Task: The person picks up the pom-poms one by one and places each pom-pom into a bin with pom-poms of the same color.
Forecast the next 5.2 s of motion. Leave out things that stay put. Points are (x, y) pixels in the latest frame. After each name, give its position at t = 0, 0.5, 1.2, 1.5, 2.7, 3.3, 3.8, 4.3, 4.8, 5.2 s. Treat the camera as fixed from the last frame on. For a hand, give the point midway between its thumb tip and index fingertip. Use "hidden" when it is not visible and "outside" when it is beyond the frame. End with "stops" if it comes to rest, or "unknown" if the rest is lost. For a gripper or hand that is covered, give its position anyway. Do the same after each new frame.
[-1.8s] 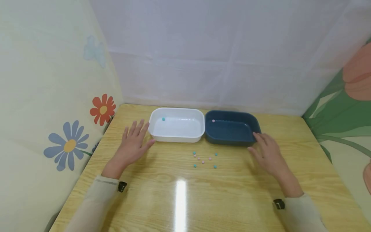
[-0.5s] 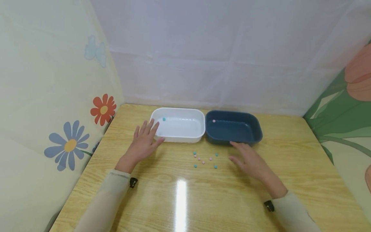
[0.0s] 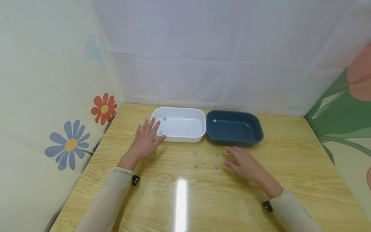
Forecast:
small blue pom-pom: (216, 167) (216, 167) (216, 167) (216, 167) (216, 167) (215, 164) (210, 158) (204, 150) (200, 140) (196, 131)
right hand: (218, 155) (214, 162) (210, 168) (210, 168) (209, 168) (208, 165) (204, 159) (199, 151) (194, 139) (190, 132)

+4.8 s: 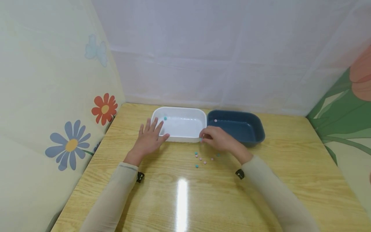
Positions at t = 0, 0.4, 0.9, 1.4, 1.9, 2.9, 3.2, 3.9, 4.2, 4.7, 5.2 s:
small blue pom-pom: (201, 140) (197, 131) (194, 124) (193, 120) (193, 118) (187, 123) stops
right hand: (195, 140) (191, 132) (187, 125) (187, 122) (187, 118) (188, 115) (190, 114) (194, 118) (198, 123) (205, 137) (212, 148)

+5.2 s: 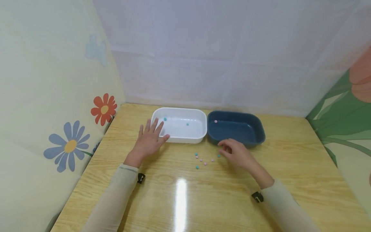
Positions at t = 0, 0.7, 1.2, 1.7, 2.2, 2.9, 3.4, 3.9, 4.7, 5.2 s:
small blue pom-pom: (219, 156) (219, 156) (219, 156) (219, 156) (219, 157) (216, 155) (212, 150) (206, 144) (199, 131) (197, 126)
right hand: (212, 149) (213, 155) (213, 156) (212, 156) (212, 157) (210, 156) (206, 150) (200, 144) (193, 131) (190, 127)

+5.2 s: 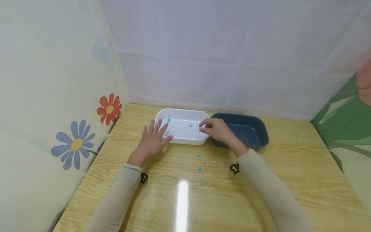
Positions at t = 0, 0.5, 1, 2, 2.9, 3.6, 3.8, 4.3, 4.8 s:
small blue pom-pom: (200, 128) (199, 123) (199, 120) (203, 137) stops
right hand: (193, 129) (192, 123) (192, 120) (193, 119) (195, 122) (194, 139) (194, 143) (196, 154) (194, 165)

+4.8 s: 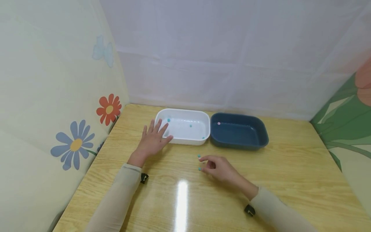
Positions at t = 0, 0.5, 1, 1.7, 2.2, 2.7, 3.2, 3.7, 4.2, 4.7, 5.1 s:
small blue pom-pom: (199, 169) (199, 169) (199, 169) (200, 170) (200, 170) (200, 169) (200, 166) (198, 162) (197, 156) (195, 152) (194, 148)
right hand: (194, 165) (194, 170) (193, 170) (194, 171) (194, 172) (194, 170) (194, 166) (192, 162) (190, 157) (188, 153) (187, 148)

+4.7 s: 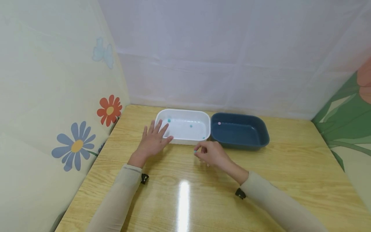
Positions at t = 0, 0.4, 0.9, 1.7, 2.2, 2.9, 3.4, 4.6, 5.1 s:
small blue pom-pom: (195, 152) (194, 148) (194, 141) (194, 131) (195, 127) (197, 123) (198, 123) (198, 130) (198, 130)
right hand: (188, 153) (187, 149) (186, 141) (187, 131) (189, 127) (191, 123) (192, 122) (196, 120) (197, 126)

